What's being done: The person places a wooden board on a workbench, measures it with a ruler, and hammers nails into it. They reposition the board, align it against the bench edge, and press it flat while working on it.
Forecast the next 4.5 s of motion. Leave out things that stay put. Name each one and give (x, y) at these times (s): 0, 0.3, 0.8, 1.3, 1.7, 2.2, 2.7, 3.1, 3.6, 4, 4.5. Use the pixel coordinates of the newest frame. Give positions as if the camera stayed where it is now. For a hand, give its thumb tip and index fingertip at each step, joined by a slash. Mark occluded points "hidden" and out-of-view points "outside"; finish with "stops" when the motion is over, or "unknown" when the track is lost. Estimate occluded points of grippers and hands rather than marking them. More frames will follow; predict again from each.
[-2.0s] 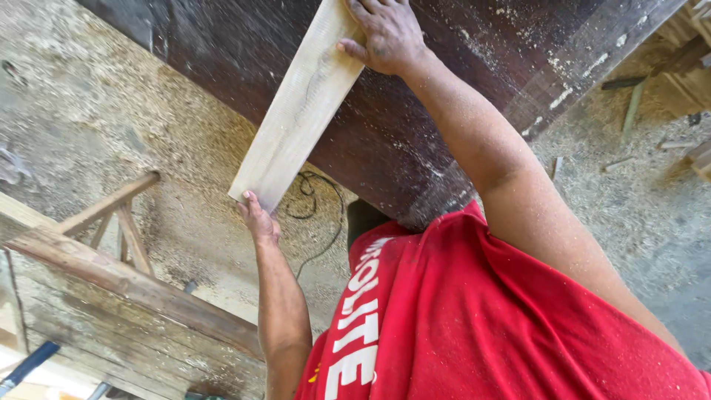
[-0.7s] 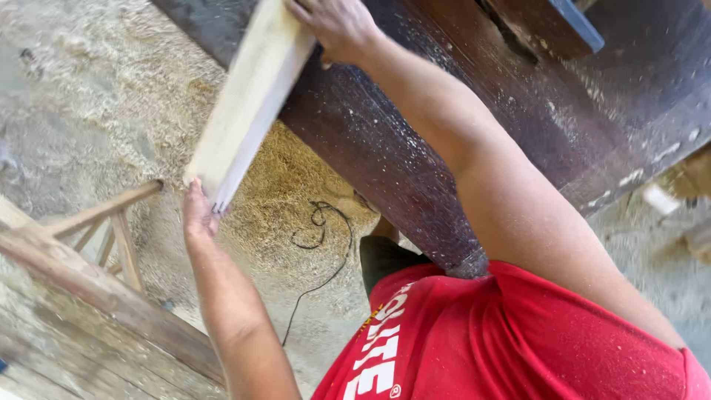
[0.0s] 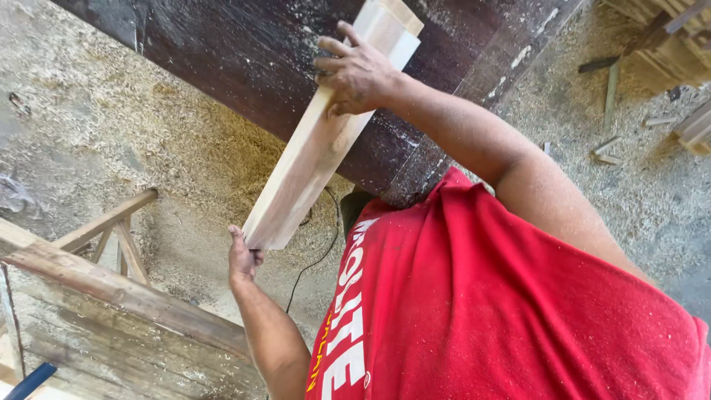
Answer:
pale wooden board with a knot: (328, 131) (331, 112) (309, 79) (295, 82) (286, 78) (268, 63) (190, 34) (213, 58) (329, 120) (314, 96) (307, 76)
left hand: (231, 226)/(259, 233) (233, 208)/(251, 210) (243, 185)/(238, 190) (240, 186)/(234, 192) (230, 182)/(226, 190) (211, 174)/(206, 186) (168, 147)/(168, 159) (301, 176)/(318, 170) (209, 227)/(225, 207) (223, 210)/(237, 208) (233, 175)/(239, 180)
right hand: (334, 118)/(322, 80) (333, 89)/(330, 35) (316, 42)/outside (305, 36)/outside (292, 32)/outside (269, 21)/outside outside (233, 103)/(258, 78) (345, 122)/(322, 107) (317, 82)/(303, 29) (310, 46)/outside

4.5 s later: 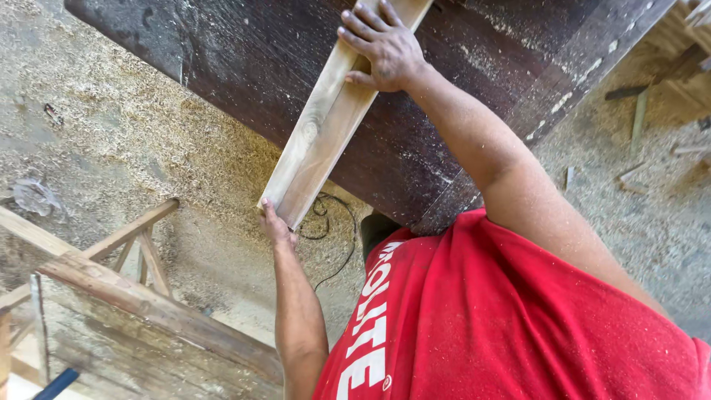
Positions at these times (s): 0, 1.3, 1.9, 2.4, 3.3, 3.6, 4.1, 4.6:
pale wooden board with a knot: (341, 106) (230, 73) (341, 160) (354, 129) (340, 101) (327, 95) (301, 88) (232, 69)
left hand: (263, 197)/(266, 200) (179, 160)/(193, 166) (244, 268)/(271, 254) (286, 223)/(284, 224) (271, 201)/(274, 207) (258, 196)/(262, 206) (234, 190)/(242, 203) (199, 163)/(212, 167)
right hand: (348, 80)/(342, 28) (233, 36)/outside (363, 159)/(347, 137) (358, 115)/(350, 68) (345, 88)/(339, 36) (329, 80)/(321, 26) (302, 66)/(290, 12) (246, 15)/outside

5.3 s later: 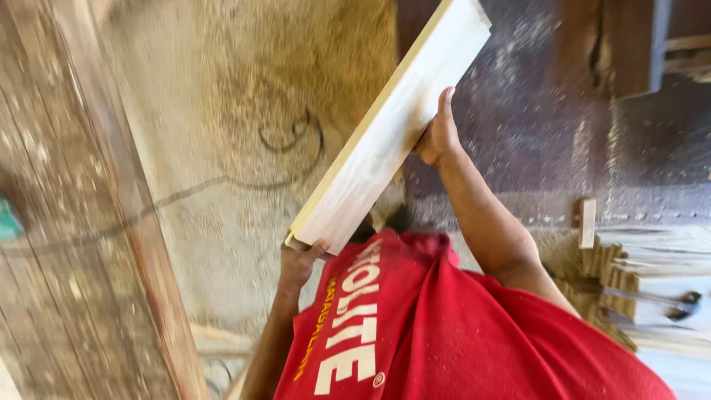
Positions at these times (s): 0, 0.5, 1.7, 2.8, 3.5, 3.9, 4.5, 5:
pale wooden board with a knot: (391, 124) (292, 208) outside hidden hidden hidden hidden hidden
pale wooden board with streaked grain: hidden hidden hidden hidden hidden hidden (705, 168) (575, 164)
left hand: (329, 242)/(321, 224) (293, 312)/(264, 275) outside outside (307, 251)/(296, 225) (459, 228)/(465, 205) outside/(707, 151) (441, 242)/(433, 203)
right hand: (454, 96)/(409, 106) (297, 193)/(274, 213) (304, 265)/(319, 254) (322, 272)/(325, 265) (644, 204)/(629, 201) (558, 186)/(566, 188) (481, 361)/(482, 373) (592, 208)/(570, 193)

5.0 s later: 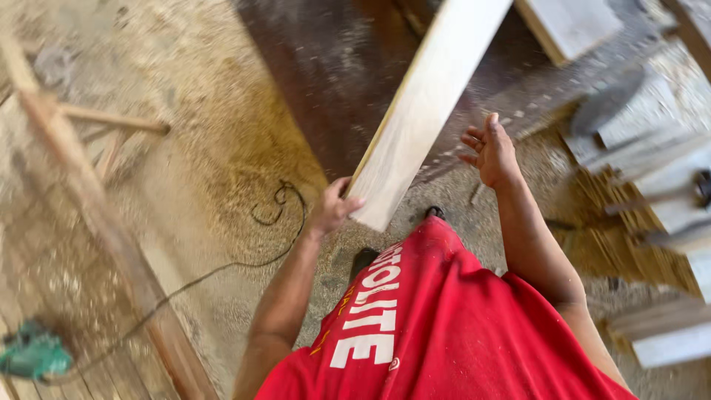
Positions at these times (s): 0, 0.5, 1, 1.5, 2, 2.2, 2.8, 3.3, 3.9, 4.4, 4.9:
pale wooden board with streaked grain: (433, 89) (356, 175) (362, 167) (334, 94) (330, 85) (333, 83) (327, 65) (315, 56) (277, 51) (324, 151) (340, 128)
left hand: (365, 202)/(357, 180) (275, 244)/(262, 233) (263, 223)/(266, 217) (240, 151)/(244, 157) (228, 145)/(233, 153) (228, 145)/(233, 152) (218, 133)/(225, 143) (211, 120)/(217, 132) (194, 127)/(205, 134) (204, 184)/(218, 202) (230, 166)/(232, 179)
right hand: (491, 120)/(481, 123) (386, 166)/(423, 152) (368, 177)/(396, 128) (349, 77)/(376, 39) (336, 78)/(359, 32) (334, 75)/(356, 32) (323, 56)/(344, 20) (315, 43)/(336, 9) (307, 70)/(294, 7) (340, 146)/(343, 126) (343, 109)/(363, 79)

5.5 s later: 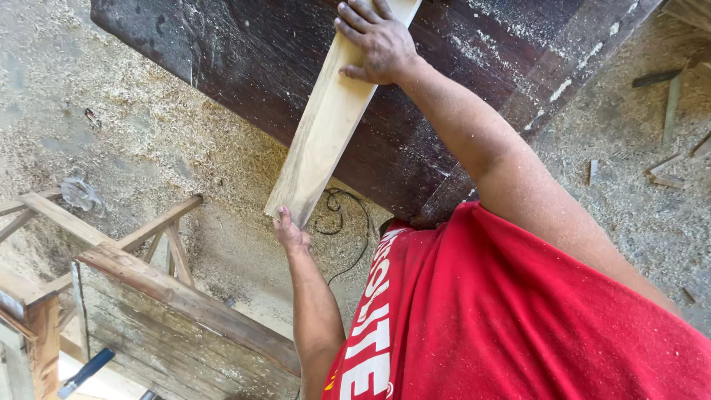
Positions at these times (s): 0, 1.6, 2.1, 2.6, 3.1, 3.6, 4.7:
pale wooden board with streaked grain: (339, 102) (236, 78) (319, 113) (370, 143) (338, 96) (318, 95) (237, 94)
left hand: (281, 205)/(274, 211) (232, 181)/(228, 188) (292, 223)/(308, 213) (298, 243)/(300, 237) (286, 196)/(279, 198) (268, 194)/(260, 198) (215, 187)/(225, 189)
right hand: (344, 71)/(338, 16) (232, 45)/outside (330, 132)/(313, 111) (387, 162)/(371, 110) (352, 89)/(346, 14) (329, 84)/(322, 16) (272, 75)/(224, 11)

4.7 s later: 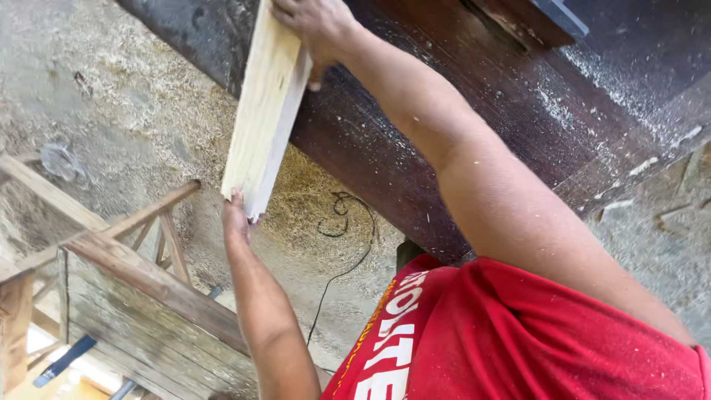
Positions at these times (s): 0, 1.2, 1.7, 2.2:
pale wooden board with streaked grain: (272, 98) (397, 123) (371, 110) (348, 98)
left hand: (234, 193)/(242, 193) (309, 219)/(309, 218) (291, 208)/(293, 211) (271, 197)/(270, 201)
right hand: (316, 84)/(273, 7) (403, 118)/(409, 61) (376, 110)/(381, 53) (349, 96)/(352, 37)

